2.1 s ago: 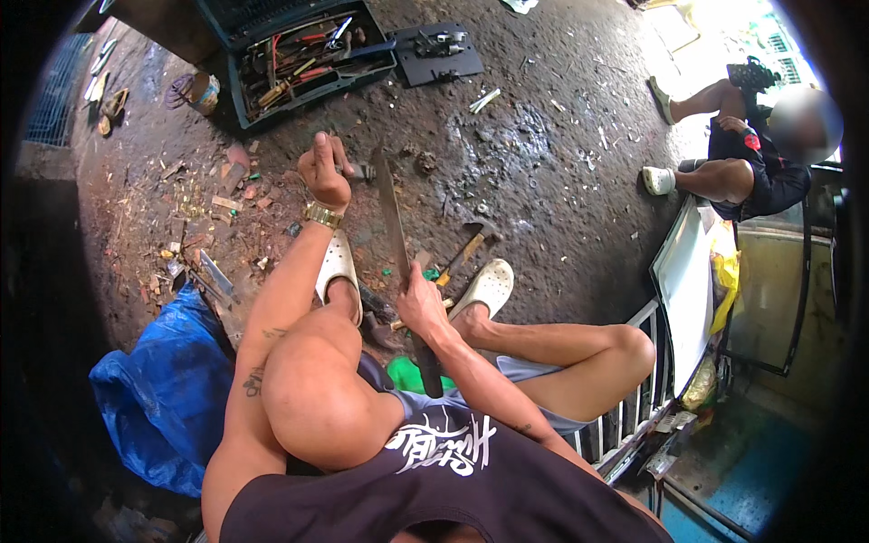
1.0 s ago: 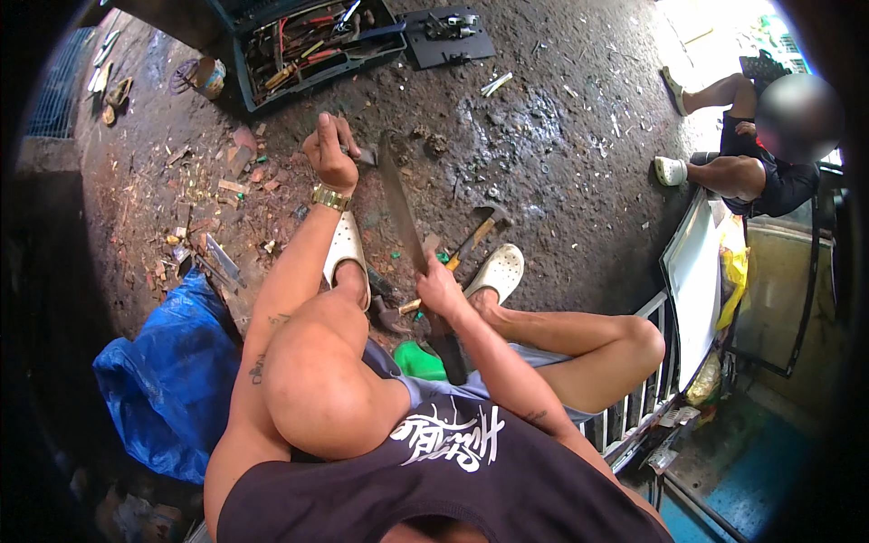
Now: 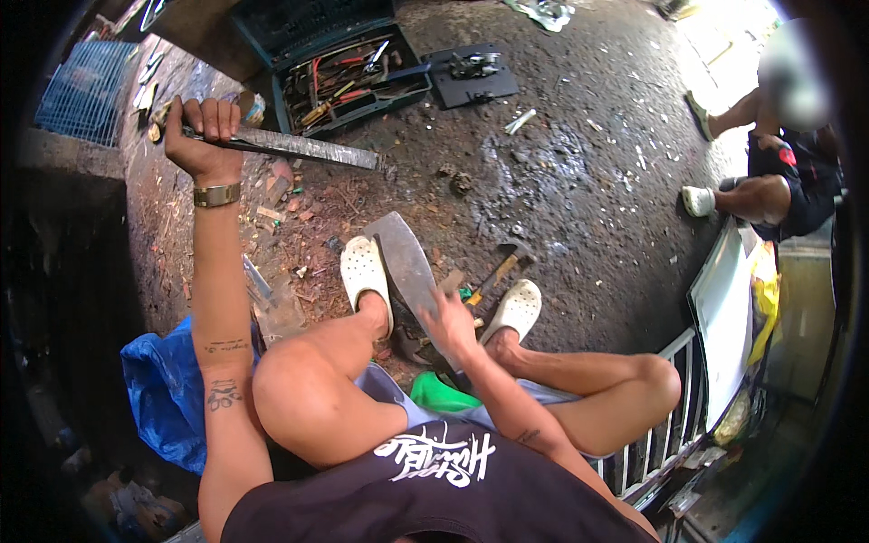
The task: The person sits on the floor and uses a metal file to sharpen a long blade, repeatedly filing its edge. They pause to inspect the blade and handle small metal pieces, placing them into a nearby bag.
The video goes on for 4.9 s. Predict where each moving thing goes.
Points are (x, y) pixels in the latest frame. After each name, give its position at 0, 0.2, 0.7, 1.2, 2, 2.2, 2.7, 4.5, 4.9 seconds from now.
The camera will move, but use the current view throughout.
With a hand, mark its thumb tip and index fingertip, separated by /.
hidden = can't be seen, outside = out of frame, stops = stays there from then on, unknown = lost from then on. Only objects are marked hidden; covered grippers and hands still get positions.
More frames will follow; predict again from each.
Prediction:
long ribbed metal bar: (288, 145) (295, 150) (306, 238) (313, 273) (470, 340) (499, 353) (470, 360) (204, 310) (213, 296)
left hand: (175, 97)/(192, 127) (134, 68)/(155, 121) unknown
right hand: (422, 311)/(435, 285) (414, 223)/(434, 175) (408, 197)/(425, 169) (404, 229)/(415, 198) (413, 202)/(415, 206) (419, 209)/(418, 219) (434, 210)/(428, 219) (458, 202)/(462, 170) (449, 186)/(441, 165)

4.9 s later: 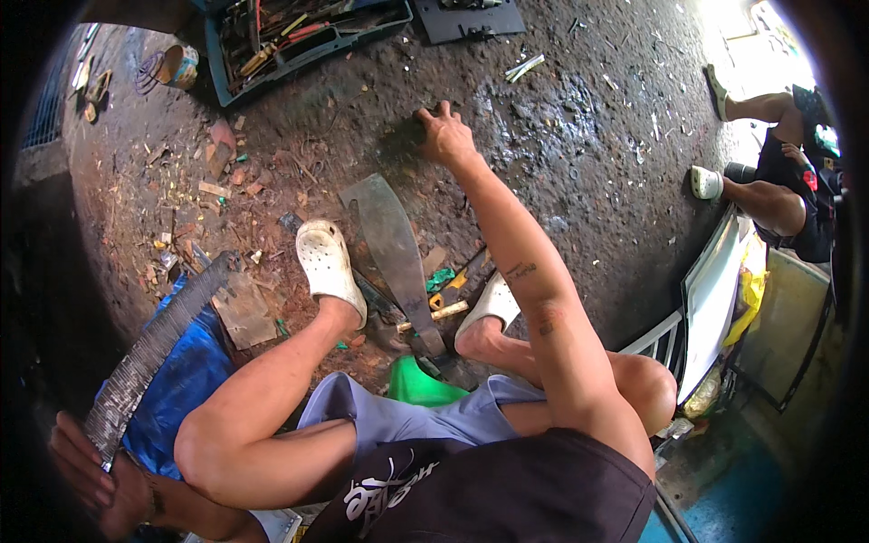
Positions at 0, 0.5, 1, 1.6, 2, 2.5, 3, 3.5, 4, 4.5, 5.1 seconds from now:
long ribbed metal bar: (156, 346) (152, 340) (140, 229) (228, 256) (67, 270) hidden hidden hidden hidden hidden hidden
clump of dark metal scraps: (425, 133) (489, 130) (507, 200) (532, 263) (486, 313) (461, 274) (432, 229) (351, 223) hidden hidden hidden
right hand: (430, 142)/(420, 115) (481, 118)/(480, 108) (524, 215)/(509, 183) (551, 292)/(524, 265) (503, 339)/(504, 306) (585, 395)/(599, 362) (447, 307)/(448, 230) (402, 273)/(426, 133) unknown

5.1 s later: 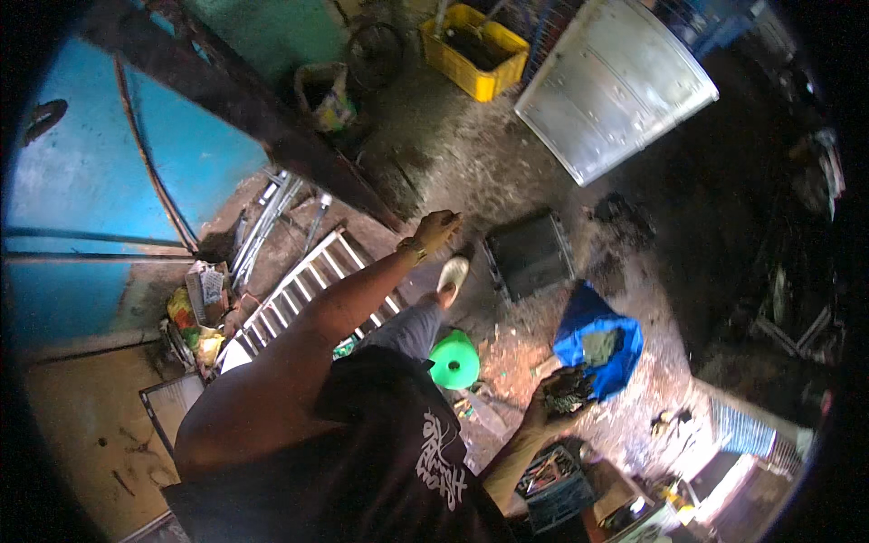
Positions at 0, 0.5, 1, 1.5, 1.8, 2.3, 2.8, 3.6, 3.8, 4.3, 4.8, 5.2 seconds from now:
clump of dark metal scraps: (566, 391) (586, 292) (582, 251) (478, 174) (518, 184) (491, 358) (425, 470) (511, 522) (521, 523) (593, 468) hidden hidden
white and green printed sack: (326, 98) (326, 98) (326, 98) (324, 102) (336, 101) (497, 165) (631, 427) (595, 431) (600, 419) (598, 417) (599, 416) (611, 419)
left hand: (464, 221)/(457, 232) (383, 116)/(387, 131) (318, 120)/(329, 127) (336, 95)/(343, 101) (346, 83)/(352, 90) (472, 135)/(473, 143) (657, 396)/(649, 390) (608, 427)/(610, 419) (621, 415)/(622, 408) (615, 405)/(617, 396) (620, 409)/(626, 396) (654, 391)/(660, 382)
right hand: (597, 401)/(599, 377) (619, 293)/(608, 262) (607, 243)/(590, 223) (499, 171)/(476, 168) (539, 180)/(518, 171) (516, 372)/(517, 339) (420, 489)/(441, 486) (496, 540)/(509, 529) (511, 540)/(520, 528) (593, 475)/(591, 471) (577, 433)/(559, 433) (589, 442)/(582, 439)

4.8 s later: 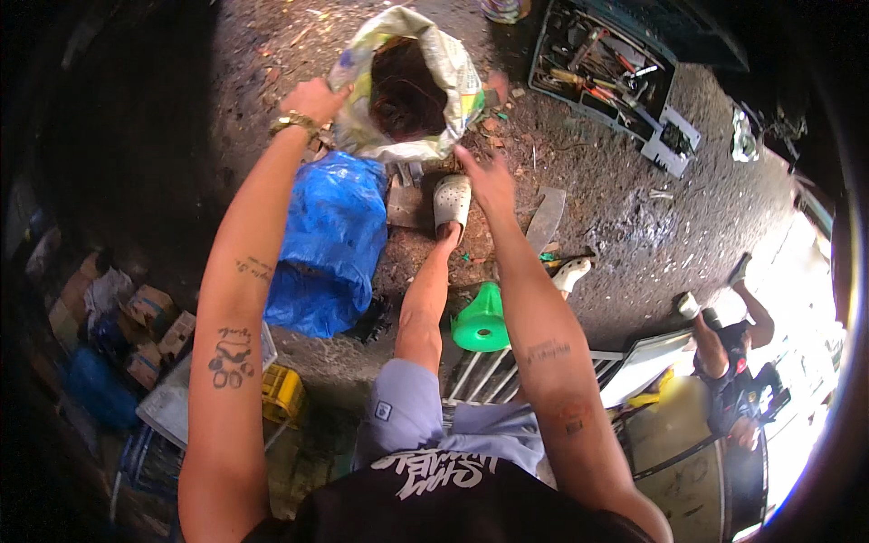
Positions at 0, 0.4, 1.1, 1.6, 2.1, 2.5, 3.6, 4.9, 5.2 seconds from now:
broad machete blade: (543, 224) (543, 224) (543, 224) (543, 224) (543, 224) (543, 224) (532, 228) (590, 235) (587, 236)
long ribbed metal bar: (505, 215) (505, 215) (505, 215) (505, 215) (505, 215) (505, 215) (485, 187) (553, 187) (548, 195)
white and green printed sack: (407, 88) (386, 68) (391, 71) (391, 71) (392, 79) (398, 86) (407, 93) stops
small dark metal scrap: hidden hidden hidden (557, 174) (628, 220) (556, 188) hidden hidden hidden
left hand: (347, 88)/(323, 97) (261, 58)/(247, 61) (489, 184)/(470, 172) (490, 161)/(481, 152) (460, 127)/(454, 124) (450, 100)/(437, 80) (493, 145)/(479, 127) (555, 144)/(553, 139) (551, 169)/(550, 150)
right hand: (461, 154)/(493, 158) (463, 105)/(468, 121) (538, 289)/(542, 286) (555, 179)/(560, 171) (627, 213)/(629, 208) (543, 191)/(557, 177) (510, 273)/(537, 257) (558, 278)/(573, 269) (559, 280)/(575, 270)

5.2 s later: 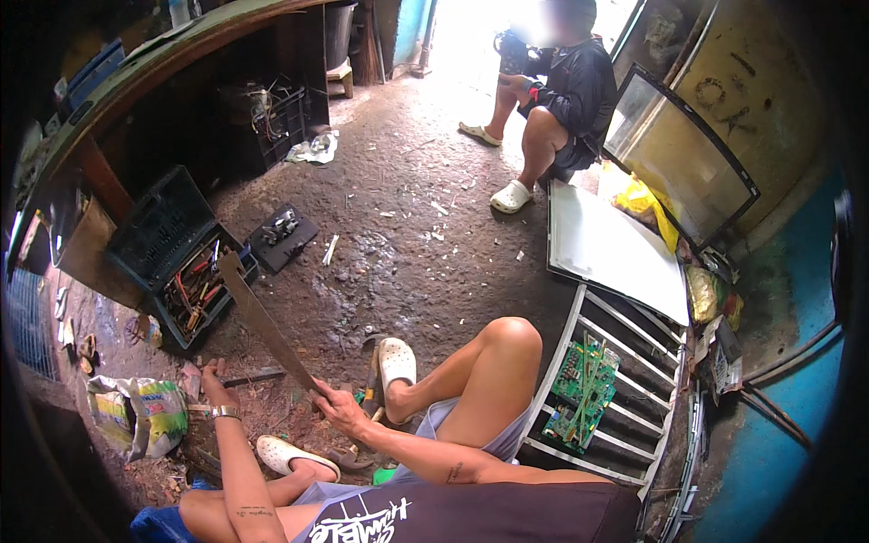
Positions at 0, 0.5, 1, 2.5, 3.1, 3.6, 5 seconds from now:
broad machete blade: (282, 350) (261, 385) (259, 385) (247, 362) (267, 391) (267, 391) (268, 373)
right hand: (316, 397)/(308, 373) (304, 424)/(295, 404) (305, 426)/(297, 405) (303, 417)/(292, 397) (304, 418)/(299, 402) (306, 421)/(305, 407) (313, 416)/(311, 398)

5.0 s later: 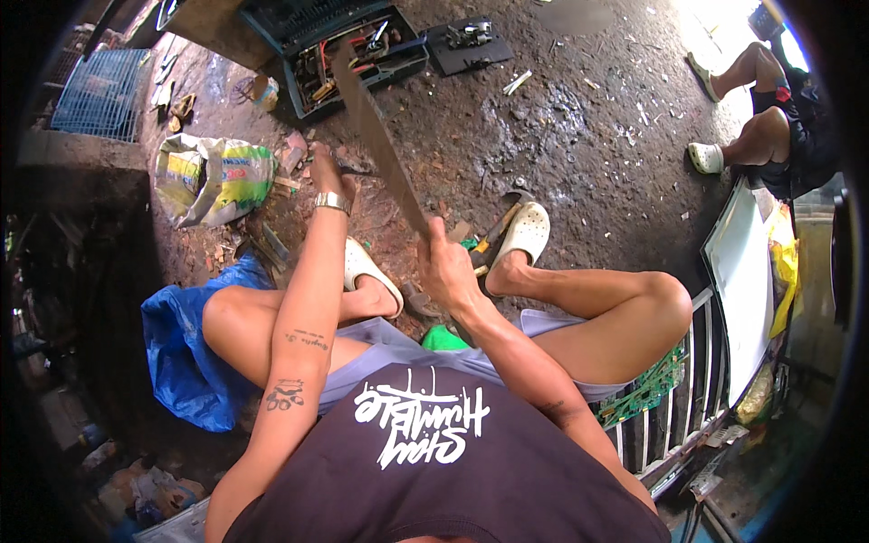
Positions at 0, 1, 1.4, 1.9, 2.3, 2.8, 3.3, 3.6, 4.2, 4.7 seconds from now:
broad machete blade: (394, 176) (401, 185) (418, 184) (405, 210) (398, 202) (400, 197) (400, 187) (399, 194) (402, 189) (408, 172)
left hand: (312, 141)/(327, 143) (340, 148)/(334, 174) (339, 131)/(348, 147) (336, 135)/(338, 139) (333, 136)/(337, 147) (334, 127)/(335, 145) (338, 130)/(345, 144) (337, 126)/(338, 141) (336, 126)/(335, 143) (330, 121)/(327, 142)
right hand: (423, 248)/(431, 227) (426, 266)/(430, 246) (431, 251)/(445, 227) (436, 268)/(439, 235) (429, 254)/(437, 238) (431, 253)/(437, 237) (431, 245)/(438, 226) (427, 248)/(434, 228) (425, 245)/(432, 224) (430, 248)/(440, 227)

